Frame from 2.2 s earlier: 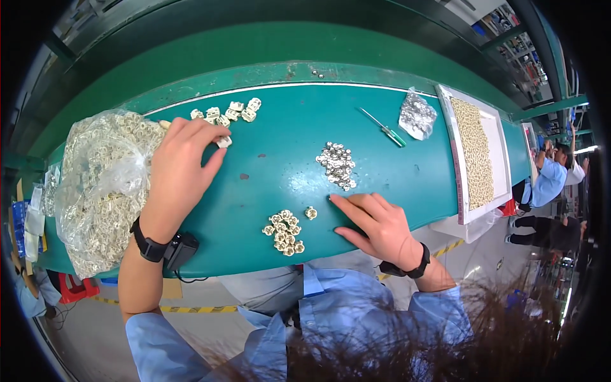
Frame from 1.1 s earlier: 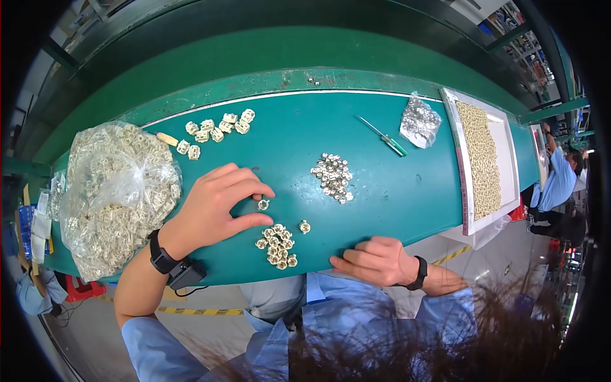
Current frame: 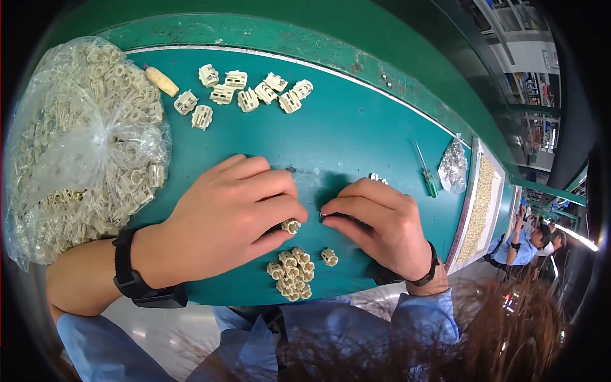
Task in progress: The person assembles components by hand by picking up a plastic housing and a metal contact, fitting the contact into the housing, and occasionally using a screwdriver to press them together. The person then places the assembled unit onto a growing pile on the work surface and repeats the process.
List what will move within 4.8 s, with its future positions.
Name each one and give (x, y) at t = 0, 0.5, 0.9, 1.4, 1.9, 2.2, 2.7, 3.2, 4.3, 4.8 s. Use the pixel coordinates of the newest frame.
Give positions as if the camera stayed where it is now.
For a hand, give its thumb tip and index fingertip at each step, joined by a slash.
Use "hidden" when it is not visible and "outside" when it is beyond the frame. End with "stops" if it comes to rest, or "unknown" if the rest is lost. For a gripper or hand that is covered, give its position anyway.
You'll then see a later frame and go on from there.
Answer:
cream plastic housing: (291, 225) (291, 227) (290, 227) (294, 227) (300, 251) stops
cream plastic housing: (248, 99) (248, 99) (248, 99) (248, 99) (248, 99) (248, 99) hidden hidden hidden (283, 226)
small metal contact: (323, 217) (297, 232) (294, 231) (298, 230) hidden hidden hidden hidden hidden hidden
left hand: (277, 235)/(292, 220) (281, 238)/(286, 223) (281, 238)/(284, 225) (282, 240)/(287, 225) (263, 249)/(295, 246) (260, 244)/(297, 241) (221, 137)/(247, 105) (268, 220)/(287, 218) (278, 227)/(300, 227) (278, 235)/(291, 225)
right hand: (330, 224)/(326, 210) (306, 241)/(304, 227) (304, 241)/(300, 226) (311, 239)/(310, 223) (363, 223)/(360, 211) (364, 222)/(364, 212) (360, 217)/(364, 211) (338, 214)/(342, 209) (334, 205)/(327, 194) (336, 219)/(332, 209)

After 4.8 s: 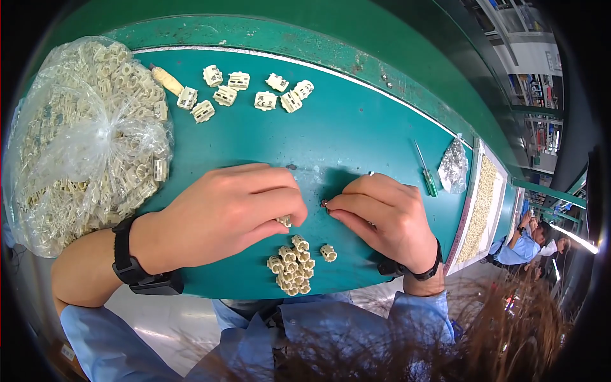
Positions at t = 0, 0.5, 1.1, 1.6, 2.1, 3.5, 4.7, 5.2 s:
cream plastic housing: (284, 221) (282, 218) (289, 221) (295, 222) (294, 223) (293, 227) (296, 235) (296, 235)
cream plastic housing: (265, 100) (265, 100) (265, 100) (265, 100) (265, 100) (265, 100) (265, 133) (292, 208)
small metal contact: (327, 209) (327, 214) (323, 220) (323, 223) (321, 227) (296, 230) hidden hidden
small metal contact: (324, 203) (324, 203) (324, 203) (324, 203) (324, 203) hidden (316, 207) (300, 219)
left hand: (280, 230)/(293, 221) (273, 234)/(286, 214) (276, 234)/(286, 218) (285, 232)/(291, 217) (283, 232)/(290, 218) (284, 237)/(288, 221) (242, 144)/(262, 122) (273, 219)/(285, 201)
right hand: (337, 216)/(334, 206) (334, 222)/(333, 211) (331, 225)/(331, 216) (330, 232)/(329, 216) (326, 235)/(326, 221) (302, 241)/(303, 225) (324, 212)/(324, 203) (307, 227)/(308, 214)

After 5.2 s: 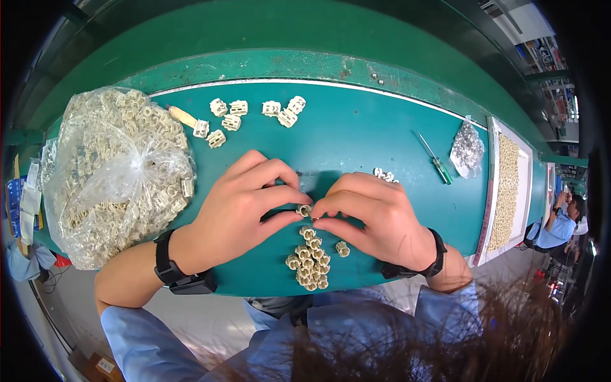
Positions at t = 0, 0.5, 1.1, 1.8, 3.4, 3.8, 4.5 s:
cream plastic housing: (305, 210) (306, 215) (305, 219) (308, 226) (319, 232) stops
cream plastic housing: (286, 117) (286, 117) (286, 117) (286, 117) hidden hidden (300, 209)
small metal contact: hidden hidden hidden hidden (336, 200) (339, 199) (344, 215)
left hand: (292, 222)/(299, 205) (295, 225)/(301, 209) (290, 228)/(306, 213) (285, 224)/(315, 215) (291, 208)/(304, 194) (291, 209)/(304, 195) (297, 215)/(312, 206)
right hand: (321, 226)/(319, 214) (314, 225)/(313, 212) (368, 192)/(366, 177) (370, 194)/(369, 187) (340, 203)/(338, 194) (345, 202)/(344, 186) (343, 219)/(341, 209)

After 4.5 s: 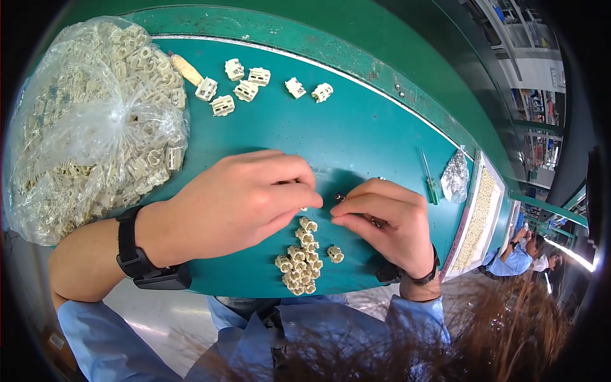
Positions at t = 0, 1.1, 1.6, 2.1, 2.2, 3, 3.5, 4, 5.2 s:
cream plastic housing: (304, 207) (305, 226) (306, 220) (305, 217) (306, 217) (304, 215) (301, 222) (308, 224) (299, 205)
small metal contact: (332, 217) (325, 219) (323, 214) (321, 211) (320, 212) (307, 223) (325, 214) (325, 214) (302, 198)
left hand: (290, 211)/(312, 204) (291, 231)/(310, 222) (291, 227)/(307, 216) (290, 225)/(308, 213) (289, 225)/(308, 213) (289, 227)/(301, 211) (280, 229)/(301, 215) (266, 225)/(302, 211) (282, 208)/(298, 193)
right hand: (336, 222)/(337, 212) (331, 226)/(332, 214) (331, 221)/(330, 208) (328, 217)/(328, 205) (326, 218)/(327, 206) (312, 231)/(315, 216) (339, 287)/(328, 276) (364, 286)/(351, 274) (314, 203)/(315, 196)

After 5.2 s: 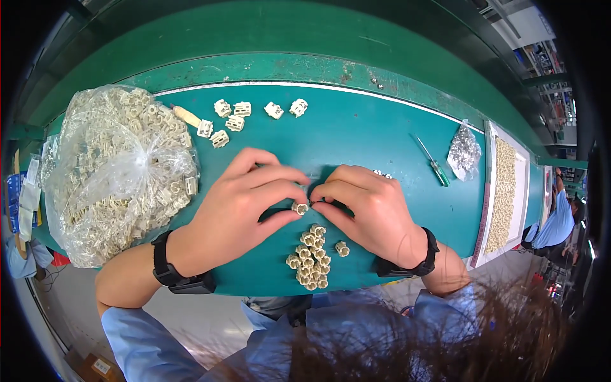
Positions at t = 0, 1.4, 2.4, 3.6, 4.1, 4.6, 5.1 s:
cream plastic housing: (300, 208) (309, 233) (309, 233) (309, 233) hidden hidden hidden
cream plastic housing: (220, 138) hidden (289, 213) (300, 218) (300, 222) (307, 239) (306, 235)
cream plastic housing: (274, 111) (274, 111) (274, 111) (274, 111) (274, 111) (274, 111) (287, 162)
small metal contact: hidden (330, 213) (325, 216) (303, 221) hidden hidden hidden
left hand: (290, 215)/(299, 199) (248, 196)/(262, 175) (274, 221)/(294, 207) (293, 229)/(301, 215) (292, 232)/(300, 217) (278, 238)/(307, 232) (253, 140)/(279, 112)
right hand: (320, 206)/(318, 199) (335, 221)/(335, 210) (333, 225)/(331, 213) (313, 230)/(312, 214) (315, 235)/(312, 218) (343, 203)/(340, 188) (334, 207)/(334, 199)

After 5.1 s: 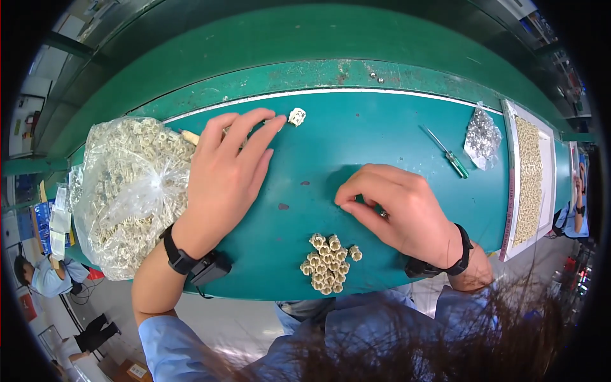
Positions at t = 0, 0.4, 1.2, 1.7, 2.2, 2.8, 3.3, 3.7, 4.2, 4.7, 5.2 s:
cream plastic housing: (291, 171) (306, 210) (307, 222) (300, 213) (315, 211) (319, 217) (317, 219) (318, 220) (316, 234) stops
cream plastic housing: (237, 139) (237, 139) (237, 139) (237, 139) (237, 139) (237, 139) (237, 139) (237, 139) (237, 139) (246, 155) (311, 218)
small metal contact: (338, 209) (334, 216) (336, 220) (337, 216) (332, 221) (325, 220) (319, 222) hidden hidden hidden hidden
left hand: (259, 152)/(278, 124) (296, 214)/(307, 200) (302, 233)/(313, 221) (298, 225)/(315, 209) (298, 229)/(312, 220) (314, 228)/(311, 212) (314, 228)/(309, 214) (316, 229)/(311, 216) (292, 231)/(308, 219) (238, 165)/(243, 149) (304, 228)/(322, 203)
right hand: (344, 211)/(343, 203) (340, 221)/(336, 209) (345, 223)/(340, 214) (346, 223)/(342, 212) (342, 227)/(339, 217) (333, 226)/(329, 214) (328, 228)/(325, 215) (330, 229)/(326, 216) (350, 213)/(345, 202) (348, 214)/(346, 206) (338, 225)/(336, 214)

